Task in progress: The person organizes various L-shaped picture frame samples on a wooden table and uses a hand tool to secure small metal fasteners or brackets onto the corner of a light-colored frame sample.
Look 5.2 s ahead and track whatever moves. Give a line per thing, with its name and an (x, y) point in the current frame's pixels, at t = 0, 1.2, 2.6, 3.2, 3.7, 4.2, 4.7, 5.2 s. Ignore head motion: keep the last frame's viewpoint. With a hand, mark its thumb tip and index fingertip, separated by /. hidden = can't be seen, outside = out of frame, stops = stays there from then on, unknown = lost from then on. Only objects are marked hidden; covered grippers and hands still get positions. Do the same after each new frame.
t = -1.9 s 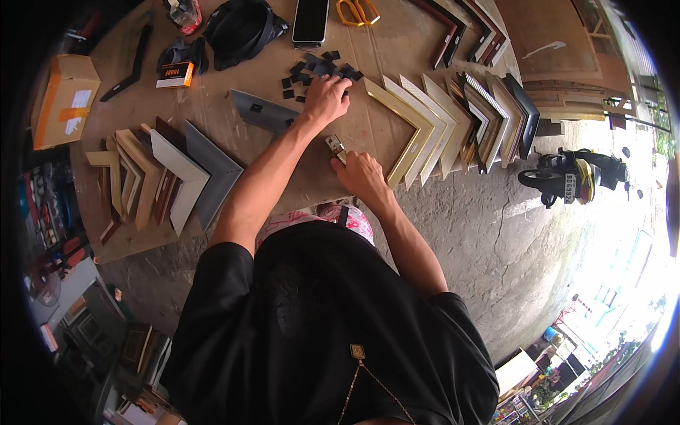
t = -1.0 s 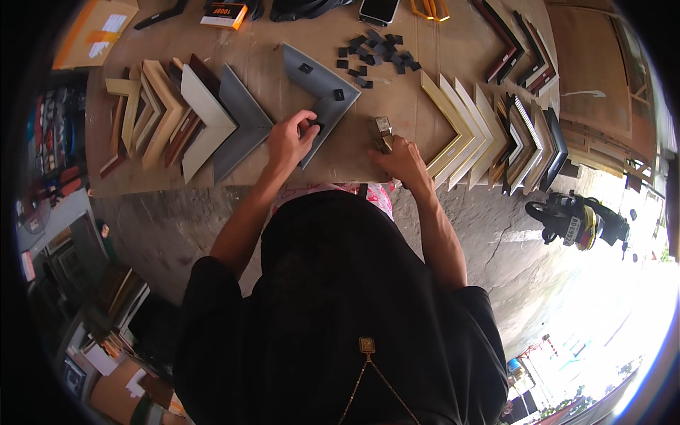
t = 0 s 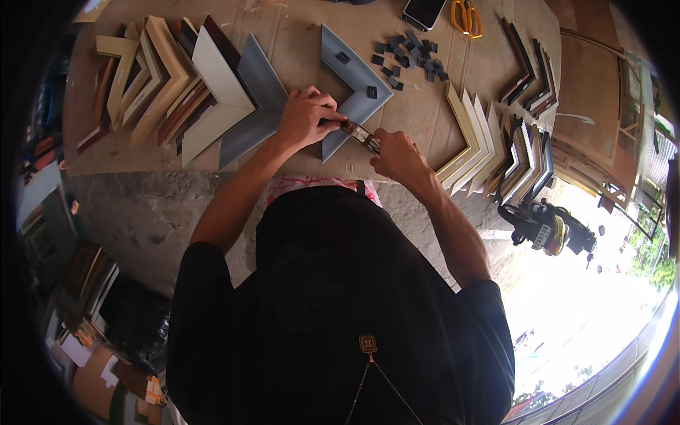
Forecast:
brown gold-trimmed frame corner with gray back: (367, 91) (370, 131) (490, 163) (491, 153) stops
nested cream and gold frame corners: (481, 149) (481, 149) (481, 149) (443, 154) (446, 153) (443, 152) (442, 147) (441, 139)
left hand: (336, 128)/(342, 120) (269, 168)/(312, 116) (456, 168)/(478, 149) (466, 151)/(479, 142) (465, 153)/(479, 145) (458, 158)/(473, 140) (451, 159)/(471, 142) (449, 123)/(465, 112)
right hand: (380, 160)/(382, 146) (344, 145)/(414, 127) (462, 177)/(478, 183) (461, 164)/(475, 170) (465, 164)/(479, 173) (467, 163)/(482, 172) (466, 162)/(488, 172) (466, 163)/(488, 174)

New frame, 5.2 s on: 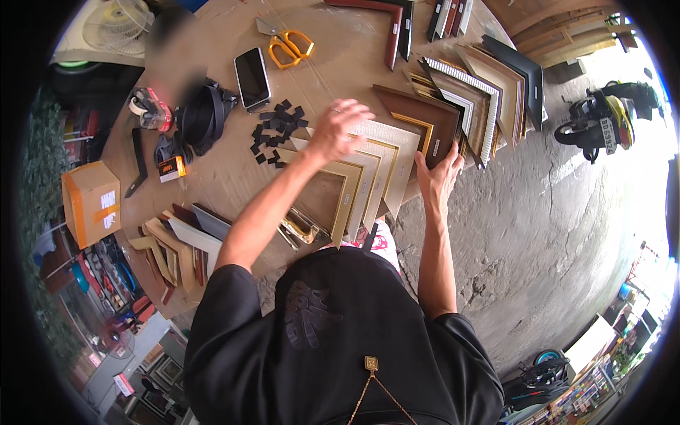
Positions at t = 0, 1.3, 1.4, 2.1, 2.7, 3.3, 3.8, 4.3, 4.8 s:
metal staple gun: (302, 226) (302, 226) (302, 226) (302, 226) (302, 226) (258, 229) (207, 264) stops
dark brown frame corner with gray back: (215, 222) (215, 222) (215, 222) (215, 222) (225, 244) (247, 238) (248, 241) (240, 245) (244, 229)
small black square tab: hidden hidden hidden hidden hidden hidden (267, 164) (277, 159) (267, 224)
left hand: (364, 141)/(368, 117) (281, 160)/(285, 128) (276, 158)/(278, 133) (258, 166)/(255, 158) (248, 254)/(228, 241) (270, 252)/(248, 235) (265, 252)/(248, 240) (253, 262)/(239, 250) (269, 236)/(261, 231)
right hand: (420, 156)/(457, 143) (341, 187)/(364, 154) (342, 187)/(365, 153) (346, 183)/(366, 151) (300, 242)/(291, 221) (292, 217)/(289, 198) (273, 168)/(276, 156) (283, 168)/(286, 159) (278, 224)/(275, 210)

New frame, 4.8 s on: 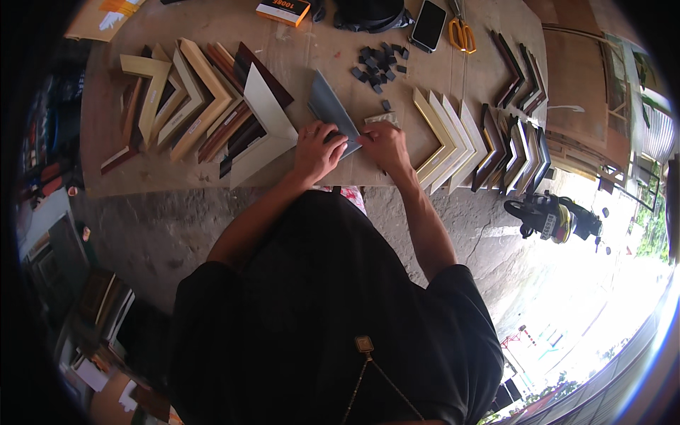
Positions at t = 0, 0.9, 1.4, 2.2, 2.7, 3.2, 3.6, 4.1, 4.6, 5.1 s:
metal staple gun: (380, 123) (392, 132) (370, 147) (381, 133) (409, 144) (410, 142) (384, 110) (360, 99) (357, 99) (368, 104)
dark brown frame corner with gray back: (340, 125) (340, 124) (338, 126) (341, 124) (350, 144) stops
small black square tab: (386, 105) (386, 105) (386, 105) (386, 105) (385, 106) (341, 105) stops
left hand: (344, 147)/(344, 138) (341, 145)/(346, 138) (341, 143)/(344, 138) (343, 143)/(347, 138) (383, 110)/(388, 101) (339, 109)/(345, 102) (340, 111)/(340, 104) stops
right hand: (362, 142)/(366, 129) (385, 145)/(394, 149) (390, 166)/(391, 152) (381, 148)/(393, 147) (382, 145)/(391, 155) (379, 146)/(391, 148) (392, 132)/(389, 110) (395, 116)/(384, 98) (393, 113)/(381, 100) (380, 115)/(378, 103)

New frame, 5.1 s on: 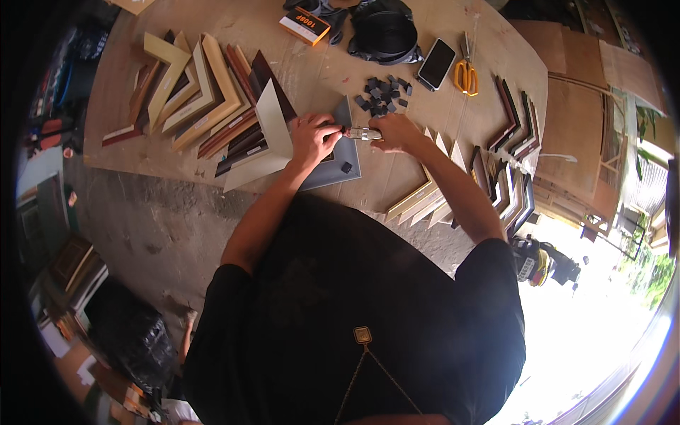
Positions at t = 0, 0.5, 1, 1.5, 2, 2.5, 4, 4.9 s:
metal staple gun: (364, 134) (384, 163) (383, 161) (348, 200) (322, 201) (327, 197) (364, 162) (364, 162)
dark brown frame corner with gray back: (344, 165) (344, 164) (344, 164) (345, 163) (346, 165) (346, 164) (477, 195) (486, 187)
small black square tab: hidden (377, 113) (336, 156) (322, 165) (320, 179) (320, 176) hidden hidden
left hand: (338, 133)/(339, 129) (372, 115)/(379, 113) (333, 153)/(338, 155) (314, 167)/(320, 167) (316, 174)/(319, 173) (315, 174)/(320, 170) (405, 149)/(408, 172) (276, 169)/(262, 143)
right hand: (375, 143)/(375, 132) (374, 164)/(382, 174) (375, 159)/(384, 168) (335, 210)/(348, 208) (313, 215)/(330, 210) (319, 207)/(331, 208) (457, 202)/(478, 209) (478, 192)/(493, 205)

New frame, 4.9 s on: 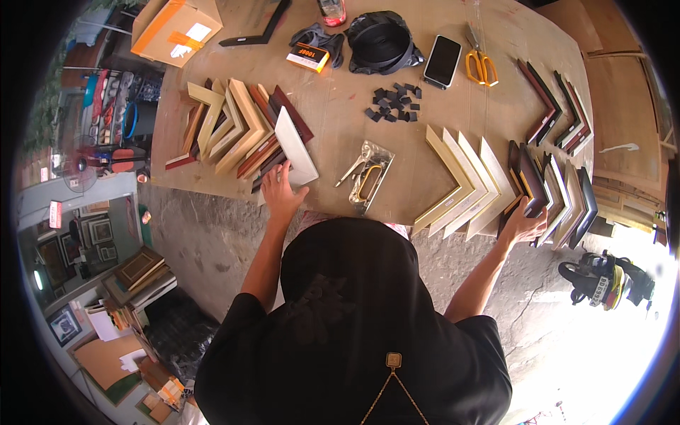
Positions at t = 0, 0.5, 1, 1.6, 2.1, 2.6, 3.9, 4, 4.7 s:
metal staple gun: (367, 175) (366, 163) (384, 174) (403, 186) (403, 180) (401, 181) (397, 184) (396, 184) (370, 183)
off-white frame corner: (299, 165) (310, 172) (352, 173) (351, 173) (351, 173) (351, 173) (352, 165) stops
small black square tab: hidden hidden hidden (380, 114) (381, 118) (382, 123) (356, 172) stops
left hand: (306, 187)/(289, 163) (304, 192)/(297, 170) (347, 195)/(340, 170) (377, 119)/(380, 109) (379, 124)/(377, 116) (381, 129)/(381, 119) (355, 174)/(358, 169) (354, 175)/(357, 170) (358, 181)/(361, 173)
right hand: (523, 195)/(544, 209) (350, 181)/(358, 168) (382, 193)/(391, 182) (404, 194)/(412, 197) (389, 188)/(405, 192) (387, 186)/(407, 190) (386, 194)/(410, 190) (386, 197)/(409, 191) (394, 204)/(394, 188)

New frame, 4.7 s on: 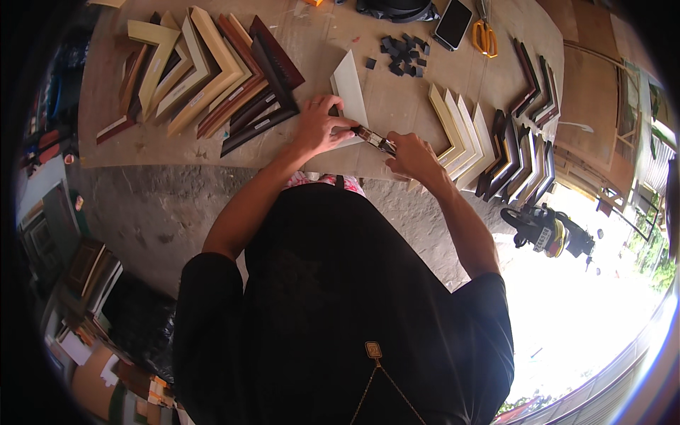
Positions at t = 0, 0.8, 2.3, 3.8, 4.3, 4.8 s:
metal staple gun: (377, 141) (380, 137) (397, 137) (354, 159) (404, 140) (390, 134)
off-white frame corner: (352, 115) (351, 110) (364, 112) (366, 112) (356, 120) (345, 137)
small black square tab: (355, 130) (355, 127) (378, 133) stops
small black square tab: hidden hidden (345, 134) (340, 145) (326, 147) (313, 149)
left hand: (349, 135)/(354, 126) (349, 137)/(354, 115) (333, 134)/(342, 131) (334, 144)/(341, 137) (338, 148)/(340, 109) (367, 101)/(370, 78)
right hand: (394, 162)/(391, 144) (379, 153)/(388, 143) (386, 141)/(395, 148) (353, 175)/(364, 169) (394, 144)/(401, 151) (379, 140)/(390, 145)

